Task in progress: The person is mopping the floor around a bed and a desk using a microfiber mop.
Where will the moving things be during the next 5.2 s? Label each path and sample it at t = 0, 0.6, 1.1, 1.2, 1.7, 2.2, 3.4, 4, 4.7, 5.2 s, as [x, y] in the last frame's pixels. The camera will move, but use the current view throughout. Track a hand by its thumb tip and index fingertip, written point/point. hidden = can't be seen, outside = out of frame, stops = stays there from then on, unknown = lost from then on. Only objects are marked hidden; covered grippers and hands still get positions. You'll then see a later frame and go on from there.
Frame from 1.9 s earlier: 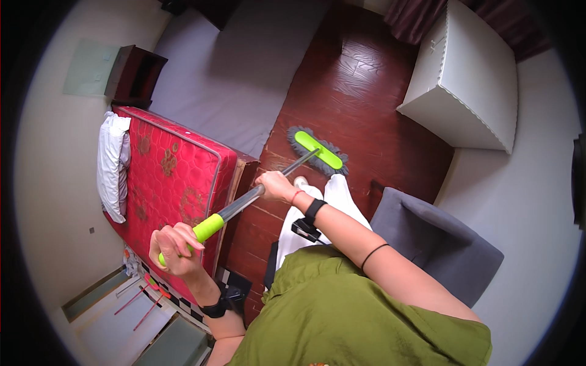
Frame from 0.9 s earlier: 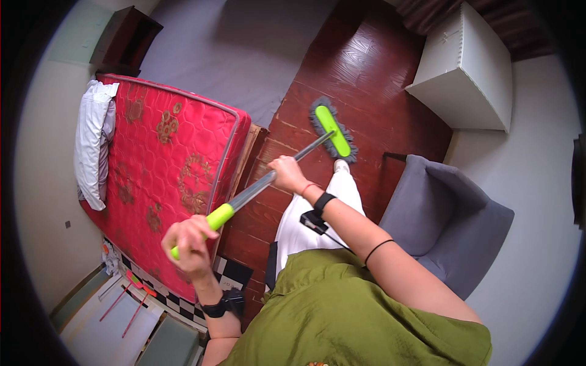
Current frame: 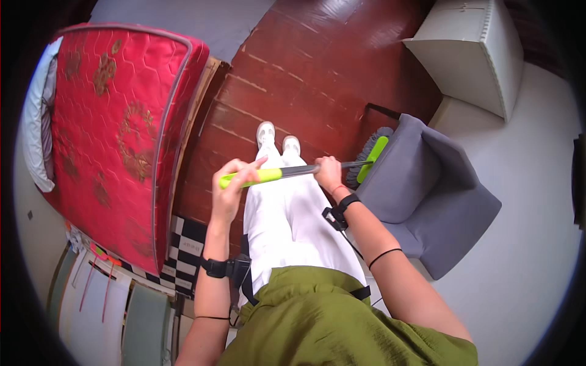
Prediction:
green microfiber flat mop: [342, 165] [283, 162] [319, 168] [335, 173] [285, 155] [259, 74] outside outside outside outside
left hand: [246, 170]/[250, 182] [116, 217]/[128, 233] [188, 179]/[191, 201] [239, 169]/[237, 190] [108, 215]/[124, 236] [152, 240]/[165, 226] [350, 49]/[336, 57] outside outside outside
right hand: [314, 167]/[314, 167] [258, 177]/[259, 175] [291, 173]/[294, 174] [313, 175]/[314, 175] [258, 166]/[260, 164] [245, 113]/[242, 103] [307, 11]/[308, 17] outside outside outside

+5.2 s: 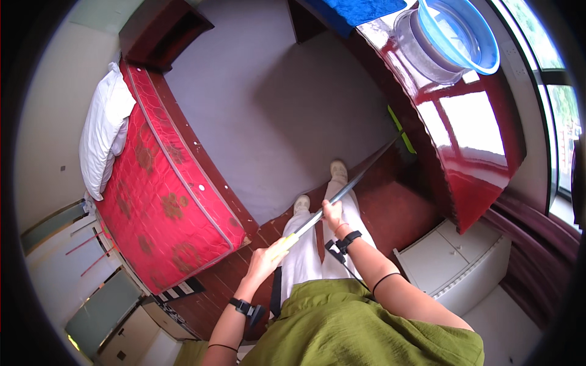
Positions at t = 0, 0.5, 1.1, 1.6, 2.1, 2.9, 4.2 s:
green microfiber flat mop: [341, 193] [361, 174] [314, 174] [318, 150] [320, 111] [222, 99] [191, 74]
left hand: [285, 253]/[283, 239] [330, 209]/[326, 194] [255, 291]/[241, 286] [254, 238]/[241, 230] [280, 135]/[274, 136] [147, 161]/[143, 159] [107, 161]/[106, 163]
right hand: [323, 200]/[329, 203] [361, 162]/[362, 170] [281, 208]/[283, 215] [298, 165]/[297, 170] [336, 101]/[334, 108] [227, 121]/[226, 127] [188, 113]/[194, 116]

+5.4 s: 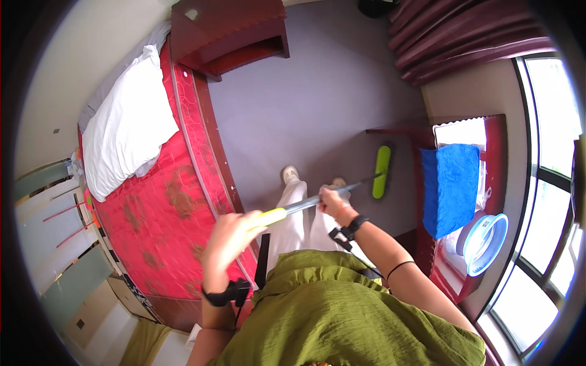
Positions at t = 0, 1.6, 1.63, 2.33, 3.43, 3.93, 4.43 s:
green microfiber flat mop: [341, 190] [374, 100] [370, 99] [352, 59] [316, 55] [375, 59] [287, 22]
left hand: [262, 230]/[259, 223] [346, 113]/[339, 104] [340, 112]/[332, 102] [256, 83]/[244, 74] [179, 78]/[188, 77] [356, 48]/[353, 43] [164, 21]/[176, 18]
right hand: [318, 191]/[320, 196] [377, 109]/[372, 101] [374, 109]/[368, 101] [325, 105]/[319, 101] [291, 113]/[284, 110] [379, 76]/[375, 74] [273, 79]/[267, 76]

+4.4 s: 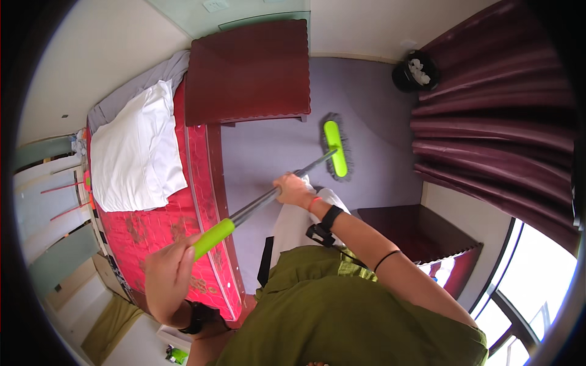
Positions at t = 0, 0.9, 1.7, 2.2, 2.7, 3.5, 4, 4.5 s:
green microfiber flat mop: [305, 170] [387, 140] [384, 110] [394, 110] [360, 105] [367, 94] [404, 78] [391, 93]
left hand: [188, 249]/[197, 237] [377, 145]/[374, 146] [365, 188]/[346, 201] [368, 137]/[364, 142] [409, 212]/[387, 227] [414, 147]/[409, 171] [465, 154]/[450, 166] [407, 168]/[394, 174]
right hand: [281, 194]/[277, 186] [386, 148]/[385, 146] [356, 152]/[354, 148] [372, 136]/[372, 134] [340, 151]/[340, 148] [334, 135]/[343, 130] [370, 119]/[375, 117] [370, 120]/[376, 119]

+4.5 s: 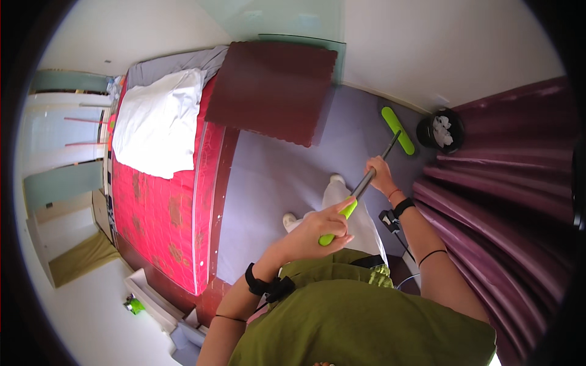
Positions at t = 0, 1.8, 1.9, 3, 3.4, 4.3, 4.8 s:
green microfiber flat mop: [384, 156] [225, 245] [223, 249] [203, 227] [204, 240] [190, 327] [237, 278]
left hand: [348, 238]/[334, 239] [211, 315]/[207, 320] [209, 318]/[205, 323] [190, 287]/[195, 295] [199, 296]/[203, 302] outside [215, 318]/[216, 321]
right hand: [365, 171]/[370, 171] [262, 243]/[263, 240] [260, 247]/[260, 245] [235, 220]/[234, 219] [239, 229]/[238, 229] [218, 324]/[217, 322] [267, 262]/[267, 261]

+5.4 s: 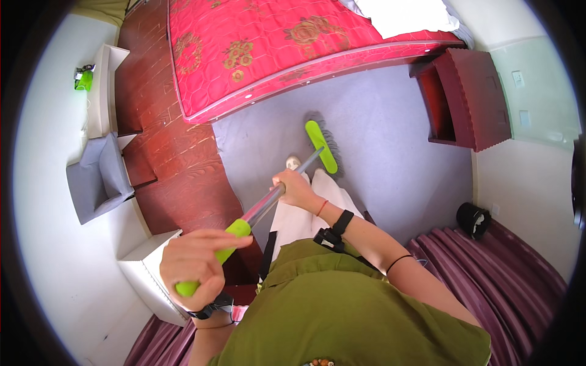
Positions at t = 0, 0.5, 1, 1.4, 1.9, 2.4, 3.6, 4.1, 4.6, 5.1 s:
green microfiber flat mop: [300, 169] [401, 184] [373, 191] [246, 188] [178, 213] [333, 191] [236, 224] [319, 221] [238, 209] [138, 199]
left hand: [227, 275]/[214, 283] [348, 243]/[328, 243] [318, 228]/[309, 226] [166, 245]/[159, 251] [126, 296]/[125, 296] [260, 234]/[254, 234] [182, 319]/[174, 316] [256, 260]/[253, 259] [173, 249]/[170, 249] [97, 244]/[97, 248]
right hand: [280, 190]/[283, 188] [370, 192]/[379, 194] [360, 197]/[361, 194] [249, 196]/[248, 193] [193, 224]/[193, 221] [335, 194]/[335, 189] [241, 228]/[248, 227] [316, 214]/[322, 215] [258, 207]/[257, 206] [157, 207]/[157, 205]

